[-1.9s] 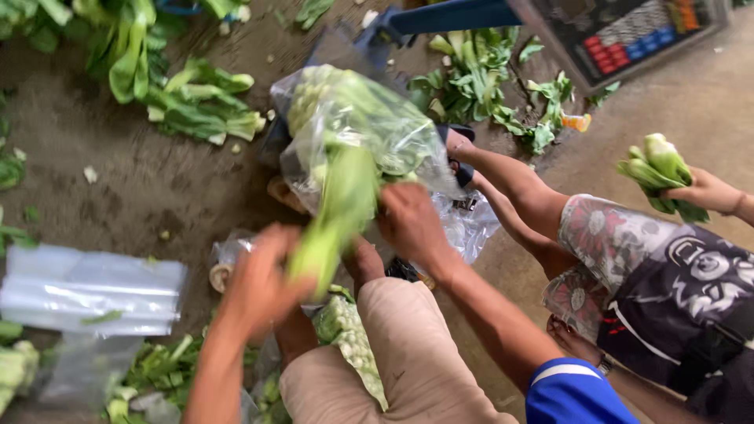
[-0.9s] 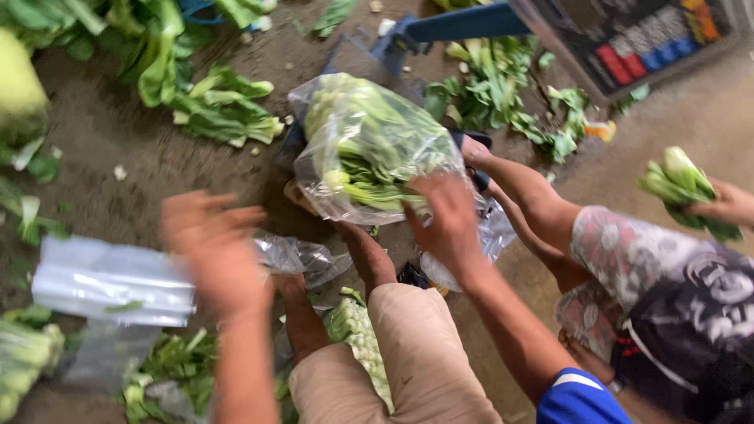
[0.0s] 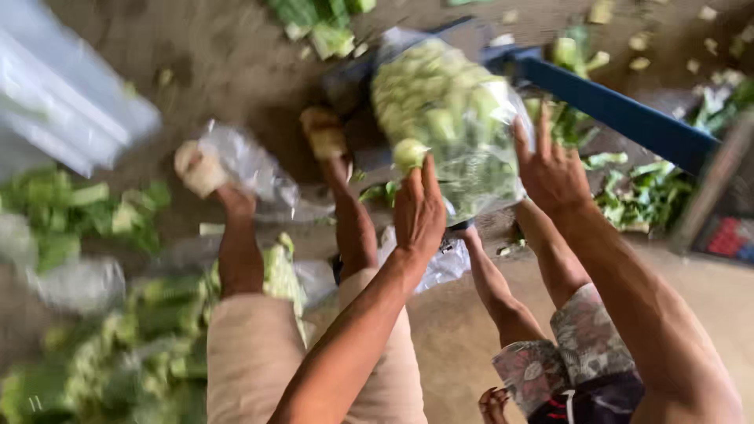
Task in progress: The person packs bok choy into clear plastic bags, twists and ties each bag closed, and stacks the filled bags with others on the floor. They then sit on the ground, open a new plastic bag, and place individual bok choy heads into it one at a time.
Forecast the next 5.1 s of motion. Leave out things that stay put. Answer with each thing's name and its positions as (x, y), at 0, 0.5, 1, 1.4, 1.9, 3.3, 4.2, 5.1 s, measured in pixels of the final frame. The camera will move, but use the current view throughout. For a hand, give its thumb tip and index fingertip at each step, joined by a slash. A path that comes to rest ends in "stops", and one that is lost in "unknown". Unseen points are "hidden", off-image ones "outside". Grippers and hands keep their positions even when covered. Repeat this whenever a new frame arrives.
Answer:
clear bag filled with bok choy: (448, 124) (427, 116) (216, 132) (188, 106) (158, 111) (179, 98) (173, 106) (163, 111)
left hand: (430, 189)/(420, 157) (390, 213)/(385, 217) (285, 211)/(278, 244) (259, 116)/(256, 123) (172, 213)/(176, 229) (223, 152)/(228, 159) (211, 155)/(215, 159) (198, 155)/(201, 166)
right hand: (529, 156)/(524, 118) (523, 183)/(546, 184) (321, 187)/(336, 202) (261, 196)/(247, 172) (258, 107)/(269, 127) (225, 137)/(223, 130) (242, 168)/(241, 149) (224, 156)/(227, 151)

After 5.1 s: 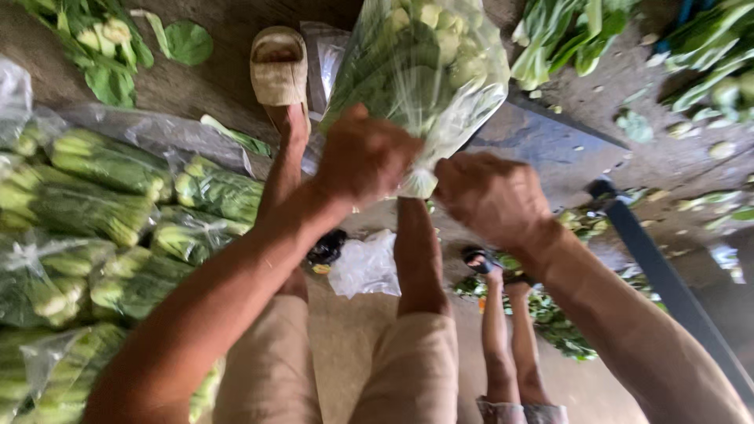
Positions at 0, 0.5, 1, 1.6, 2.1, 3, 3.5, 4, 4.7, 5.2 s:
clear bag filled with bok choy: (418, 73) (420, 77) (424, 81) (435, 100) (430, 88) (431, 77) (430, 48) (417, 63) (409, 75) (406, 80)
left hand: (402, 142)/(396, 155) (376, 168)/(368, 185) (401, 152)/(406, 138) (392, 117)/(388, 99) (400, 174)/(401, 178) (381, 139)/(377, 120) (458, 126)/(447, 96) (438, 152)/(430, 126) (443, 173)/(424, 149) (439, 179)/(419, 161)
right hand: (445, 176)/(455, 176) (401, 207)/(403, 173) (391, 179)/(401, 157) (447, 169)/(447, 171) (397, 195)/(401, 180) (431, 193)/(434, 188) (470, 43)/(463, 1) (418, 87)/(416, 63) (426, 35)/(432, 3) (422, 43)/(448, 1)

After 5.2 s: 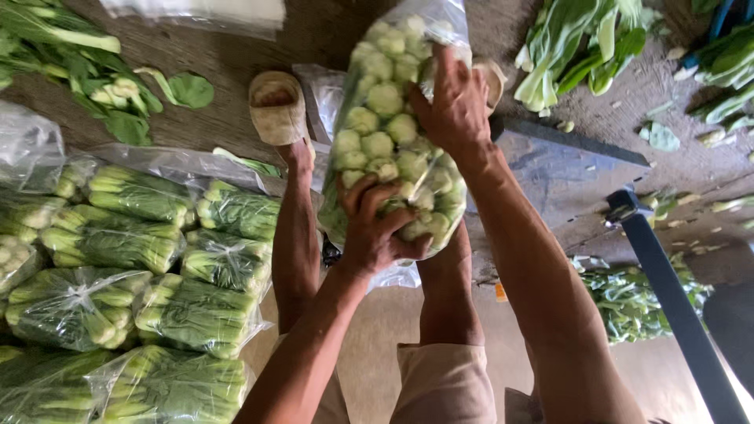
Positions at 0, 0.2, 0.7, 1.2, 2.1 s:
clear bag filled with bok choy: (395, 135) (398, 134) (385, 122) (306, 130) (320, 127)
left hand: (429, 234)/(408, 219) (437, 232)/(417, 215) (384, 220)/(363, 194) (164, 126)/(192, 110) (193, 109)/(216, 119)
right hand: (412, 89)/(437, 47) (417, 75)/(429, 52) (500, 100)/(506, 81) (420, 120)/(422, 93) (390, 171)/(394, 151)

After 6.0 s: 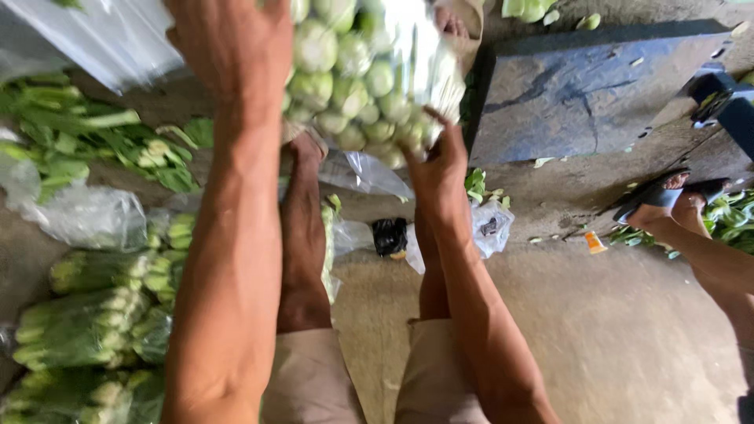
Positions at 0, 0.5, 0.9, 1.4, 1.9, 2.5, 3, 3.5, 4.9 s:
clear bag filled with bok choy: (359, 71) (426, 40) (479, 15) (448, 10) (465, 7) outside stops
crumpled plastic scrap: (85, 217) (85, 217) (85, 217) (85, 217) (85, 217) (85, 217) (85, 217) (63, 126) hidden
right hand: (395, 138)/(427, 110) (438, 124)/(486, 102) (490, 30)/outside (468, 33)/outside (458, 59)/outside (505, 122)/(503, 86) (357, 113)/(363, 85) (239, 139)/(246, 126) (319, 66)/(338, 51)

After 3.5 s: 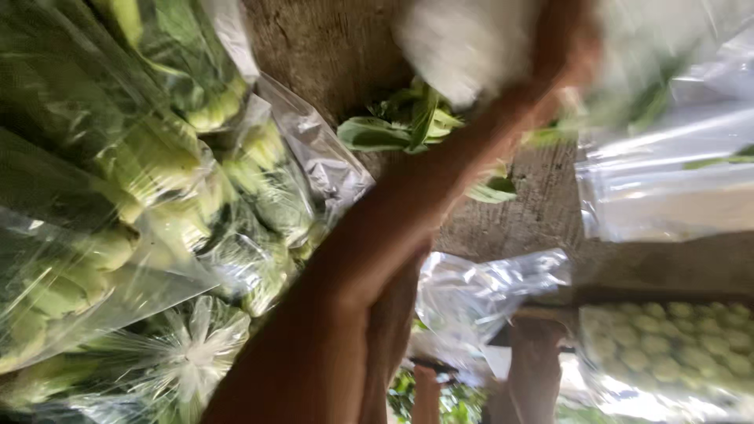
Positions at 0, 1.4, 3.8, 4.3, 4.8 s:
clear bag filled with bok choy: (672, 351) (672, 351) (386, 59) (377, 74) (399, 114)
left hand: (569, 108)/(586, 21) (573, 73)/outside unknown
right hand: (519, 306)/(524, 298) (565, 314)/(577, 321) (509, 27)/outside (465, 39)/outside (512, 163)/(559, 126)

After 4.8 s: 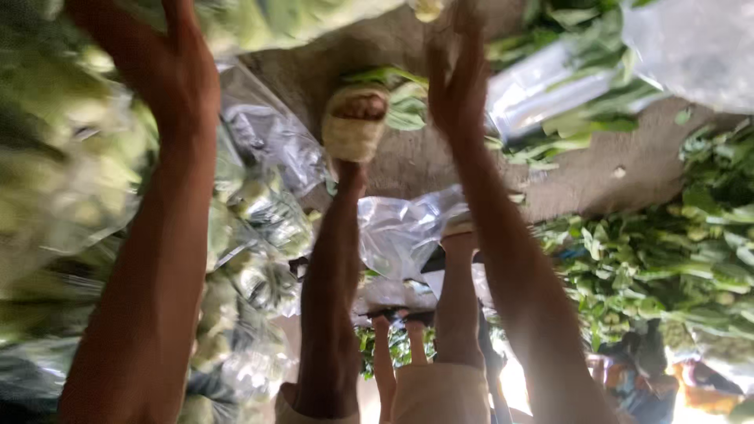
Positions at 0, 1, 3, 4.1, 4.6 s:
empty clear plastic bag: hidden (485, 318) outside (585, 347) (617, 273)
right hand: (410, 59)/(441, 17) (501, 358)/(510, 343) (693, 342)/(694, 338) (559, 399)/(548, 406) (584, 323)/(606, 306)

